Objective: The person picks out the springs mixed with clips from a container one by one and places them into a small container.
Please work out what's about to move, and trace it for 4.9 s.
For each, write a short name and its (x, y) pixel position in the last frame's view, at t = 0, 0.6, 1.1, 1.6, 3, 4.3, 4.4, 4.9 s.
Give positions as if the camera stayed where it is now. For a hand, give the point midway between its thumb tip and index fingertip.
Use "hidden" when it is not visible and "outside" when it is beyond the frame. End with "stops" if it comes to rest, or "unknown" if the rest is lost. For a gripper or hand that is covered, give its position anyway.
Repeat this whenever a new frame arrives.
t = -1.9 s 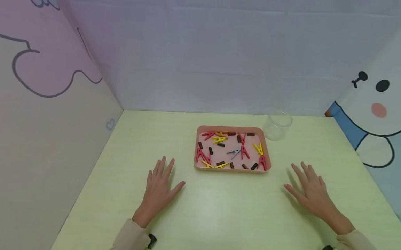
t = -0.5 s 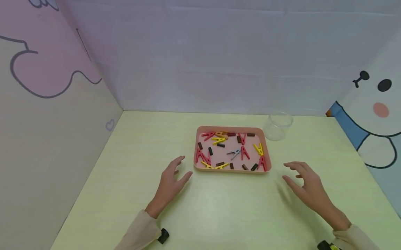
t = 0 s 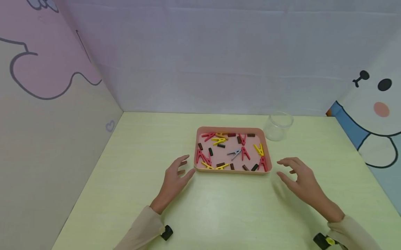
small black spring: (255, 167) (255, 167) (255, 167) (255, 167) hidden (252, 161) stops
left hand: (191, 162) (195, 161) (198, 159) stops
right hand: (277, 168) (269, 165) (262, 163) (258, 164) (251, 167) (249, 165) (249, 164) (252, 160)

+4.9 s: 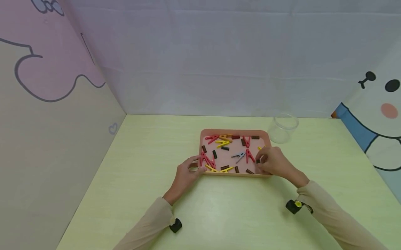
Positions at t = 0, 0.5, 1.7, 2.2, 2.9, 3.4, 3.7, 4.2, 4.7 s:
small black spring: (258, 162) (259, 160) (265, 149) (269, 142) (272, 134) (275, 126) (277, 123) (279, 119) (281, 118)
right hand: (257, 163) (258, 162) (265, 151) (268, 145) (272, 137) (275, 129) (276, 126) (278, 121) (279, 120)

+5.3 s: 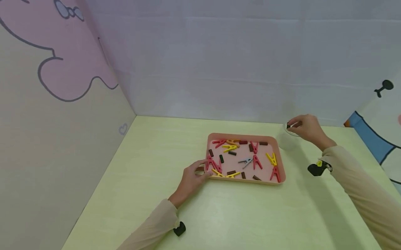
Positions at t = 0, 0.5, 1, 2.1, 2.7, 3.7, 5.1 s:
small black spring: (288, 126) (281, 135) stops
right hand: (287, 128) (290, 126) (288, 127) (275, 137) (271, 148) (263, 160) (256, 176)

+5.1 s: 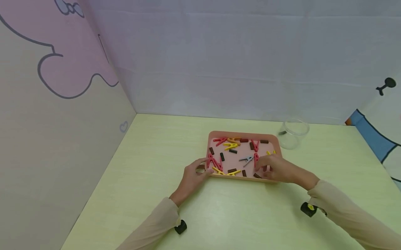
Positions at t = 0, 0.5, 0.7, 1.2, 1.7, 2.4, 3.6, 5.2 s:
small brown spring: (258, 176) (258, 176) (257, 176) (257, 175) (256, 174) hidden (259, 172) (268, 157)
right hand: (257, 174) (257, 176) (257, 175) (255, 176) (254, 175) (251, 173) (254, 174) (266, 161)

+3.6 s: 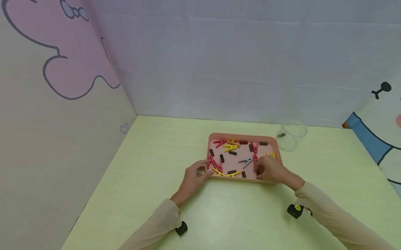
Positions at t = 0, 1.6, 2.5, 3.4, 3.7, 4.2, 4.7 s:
small brown spring: (258, 173) (268, 158) (277, 148) (284, 138) (286, 133) (288, 128) (289, 125)
right hand: (254, 175) (265, 162) (275, 152) (281, 140) (283, 136) (285, 131) (286, 129)

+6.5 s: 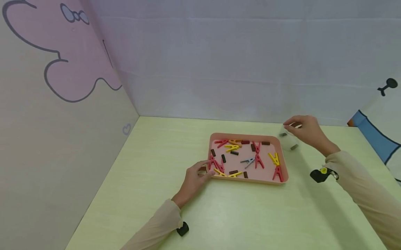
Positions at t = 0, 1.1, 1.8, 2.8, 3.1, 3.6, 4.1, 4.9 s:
right hand: (284, 126) (277, 134) (268, 141) (262, 144) stops

